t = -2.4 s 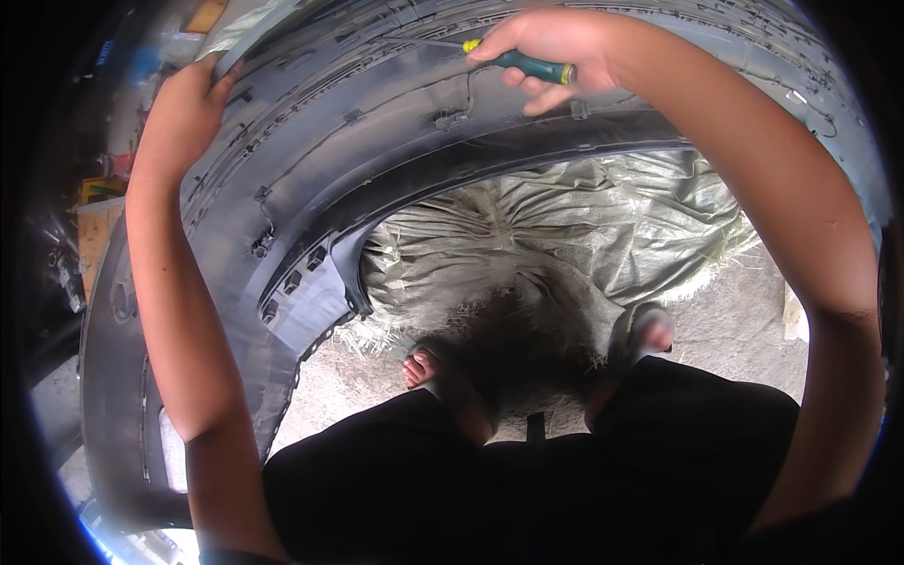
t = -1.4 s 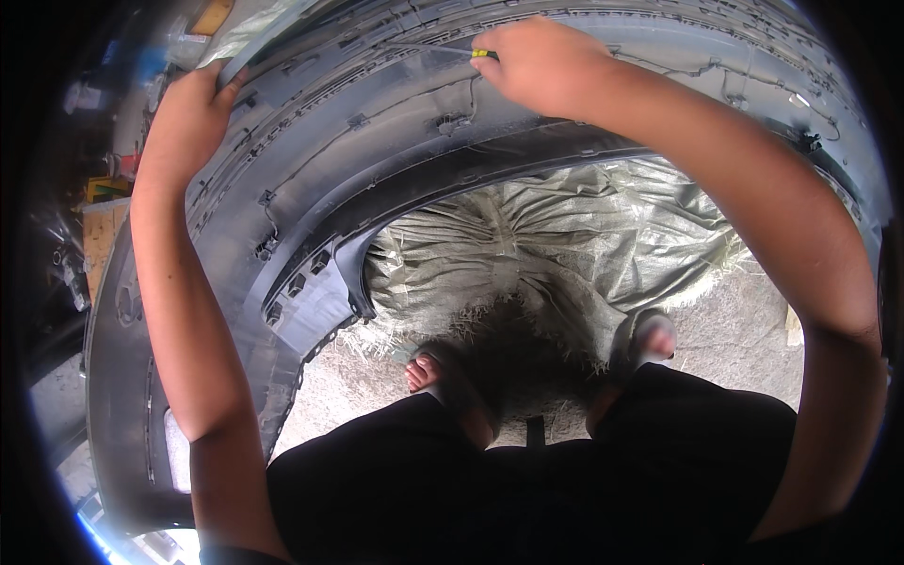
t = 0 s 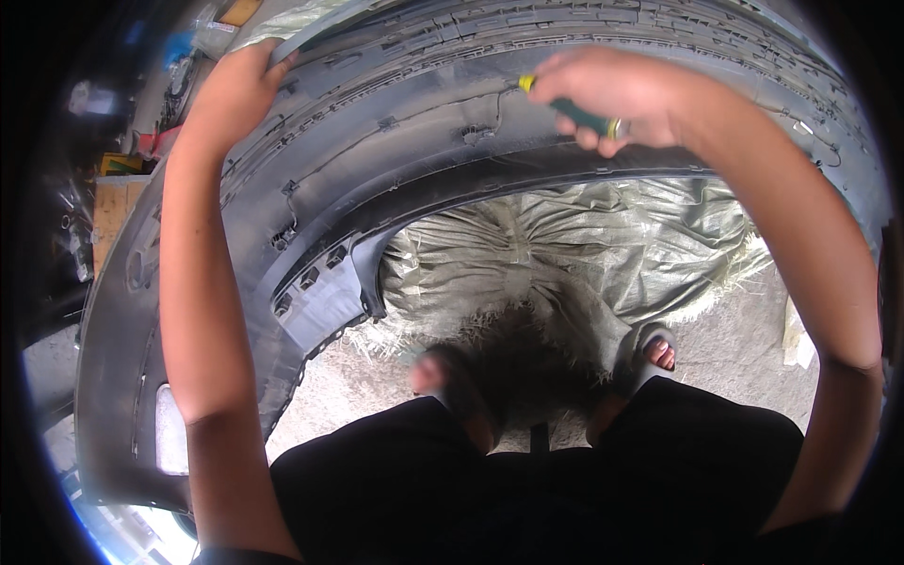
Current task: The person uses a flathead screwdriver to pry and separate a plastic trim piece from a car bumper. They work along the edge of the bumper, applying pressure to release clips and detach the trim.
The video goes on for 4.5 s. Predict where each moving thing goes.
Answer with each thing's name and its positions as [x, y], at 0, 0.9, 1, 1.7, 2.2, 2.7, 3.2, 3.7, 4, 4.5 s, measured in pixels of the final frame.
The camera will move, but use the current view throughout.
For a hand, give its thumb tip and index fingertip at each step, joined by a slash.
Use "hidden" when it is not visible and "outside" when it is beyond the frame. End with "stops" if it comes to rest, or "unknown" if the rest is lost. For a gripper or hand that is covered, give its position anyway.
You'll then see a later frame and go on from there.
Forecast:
green and yellow flathead screwdriver: [534, 88] [457, 145] [454, 146] [464, 150] [457, 151] [450, 145] [449, 150] [436, 97] [454, 99] [468, 104]
gray plastic car bumper: [445, 124] [478, 99] [479, 99] [482, 101] [480, 101] [484, 101] [479, 102] [457, 78] [425, 105] [409, 107]
left hand: [290, 56]/[277, 54] [291, 50]/[269, 43] [290, 50]/[267, 42] [285, 50]/[267, 42] [287, 53]/[266, 44] [296, 61]/[274, 52] [293, 63]/[273, 54] [305, 57]/[287, 48] [312, 55]/[293, 46] [315, 52]/[291, 60]
right hand: [537, 97]/[533, 103] [452, 162]/[459, 148] [450, 164]/[456, 149] [459, 166]/[465, 153] [451, 170]/[457, 154] [447, 159]/[450, 145] [444, 163]/[445, 149] [442, 100]/[443, 104] [450, 106]/[451, 101] [464, 125]/[479, 108]

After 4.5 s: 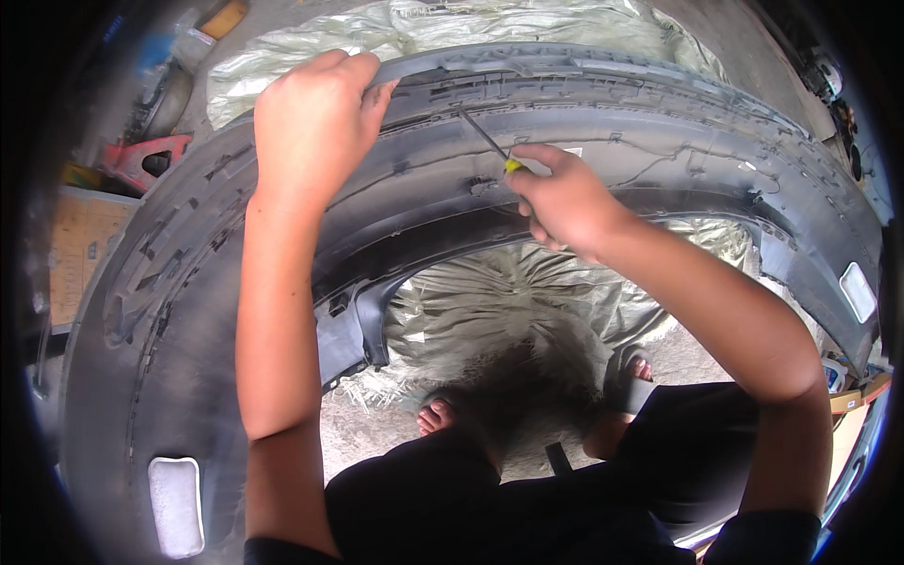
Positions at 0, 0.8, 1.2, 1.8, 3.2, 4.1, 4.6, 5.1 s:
green and yellow flathead screwdriver: [510, 164] [499, 127] [507, 121] [506, 164] [514, 170] [508, 163] [567, 164] [580, 156]
gray plastic car bumper: [480, 164] [464, 166] [468, 167] [466, 169] [462, 169] [489, 174] [504, 175] [488, 157]
left hand: [386, 84]/[359, 85] [392, 84]/[366, 82] [393, 78]/[367, 68] [396, 74]/[366, 68] [401, 76]/[370, 69] [394, 74]/[368, 56] [381, 71]/[354, 35] [411, 26]/[374, 18]
right hand: [514, 185]/[511, 167] [544, 161]/[534, 155] [515, 137]/[501, 116] [531, 206]/[523, 177] [522, 186]/[518, 166] [517, 179]/[515, 160] [592, 181]/[573, 153] [611, 179]/[588, 156]

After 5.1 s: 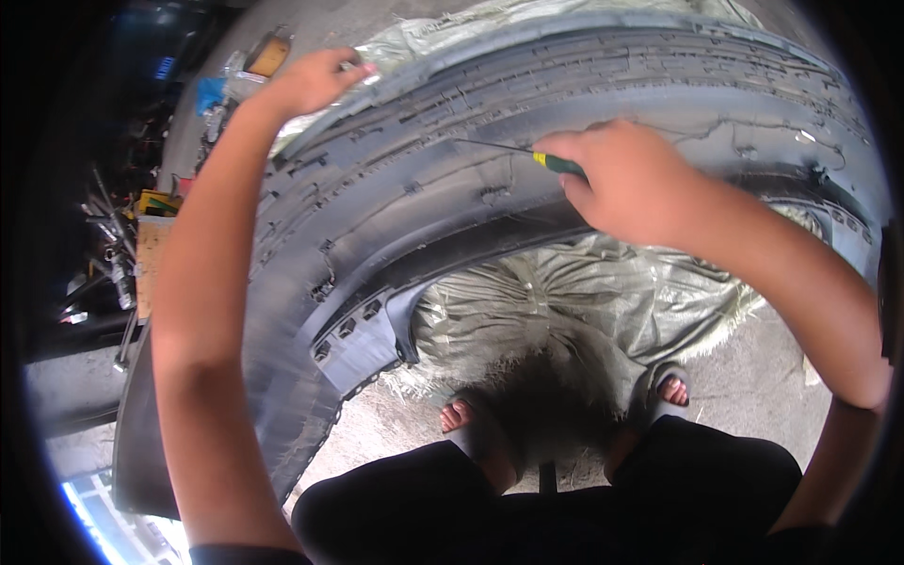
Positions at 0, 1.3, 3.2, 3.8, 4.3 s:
green and yellow flathead screwdriver: [538, 157] [458, 158] [438, 171] [431, 167] [423, 165]
gray plastic car bumper: [487, 167] [499, 144] hidden [507, 149] [506, 147]
left hand: [372, 67]/[351, 63] [419, 65]/[429, 94] unknown
right hand: [576, 176]/[553, 154] [479, 200]/[467, 181] [442, 202]/[447, 192] [426, 207]/[431, 204] [421, 200]/[423, 202]

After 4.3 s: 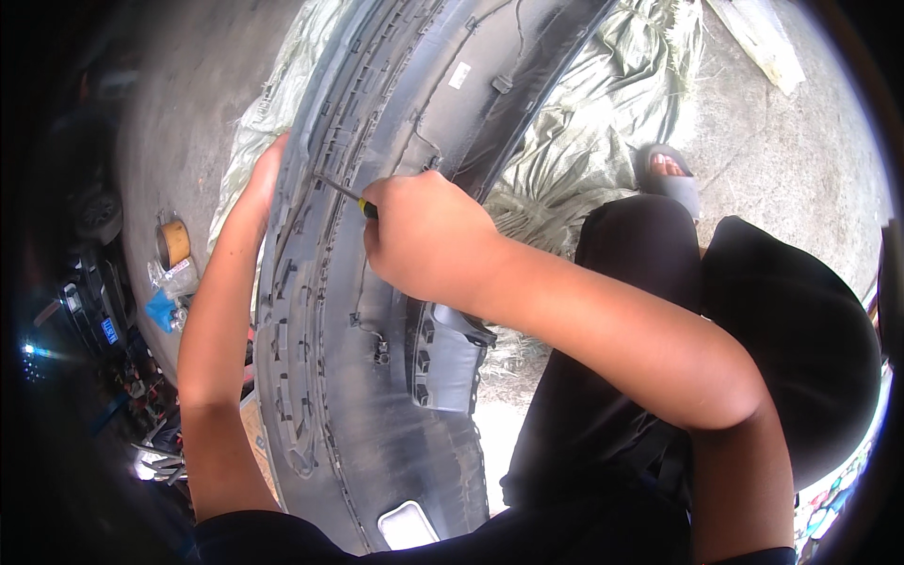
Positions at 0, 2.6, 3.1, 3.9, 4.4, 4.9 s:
green and yellow flathead screwdriver: [362, 203] [373, 156] [380, 149] [377, 132] [370, 96] [372, 121]
gray plastic car bumper: [404, 130] hidden hidden [391, 180] hidden hidden
right hand: [385, 227]/[388, 227] [403, 161]/[395, 152] [429, 144]/[414, 147] [401, 126]/[386, 124] [389, 87]/[376, 80] [412, 103]/[399, 105]

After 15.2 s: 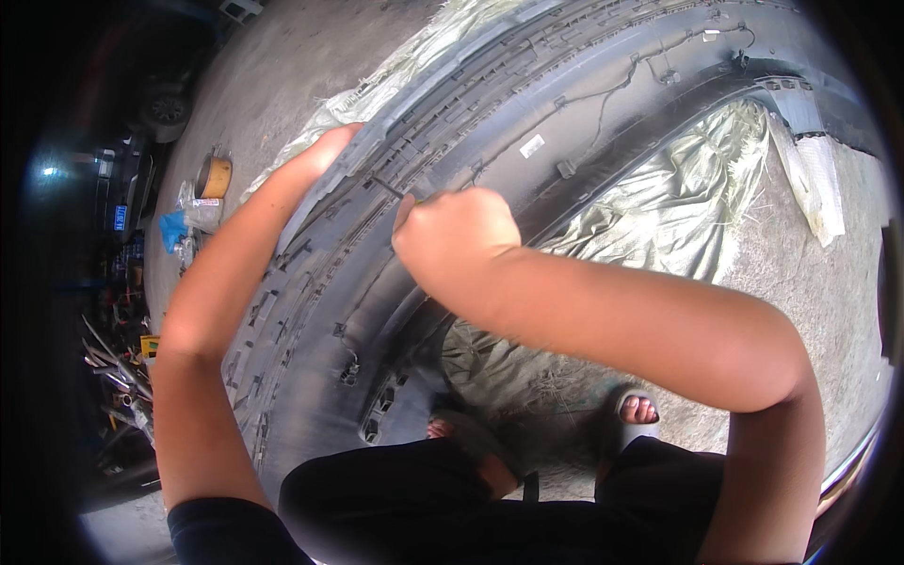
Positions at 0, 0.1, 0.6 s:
green and yellow flathead screwdriver: [400, 196] [394, 197] [377, 201]
right hand: [444, 252]/[432, 234] [434, 260]/[424, 244] [400, 271]/[393, 259]

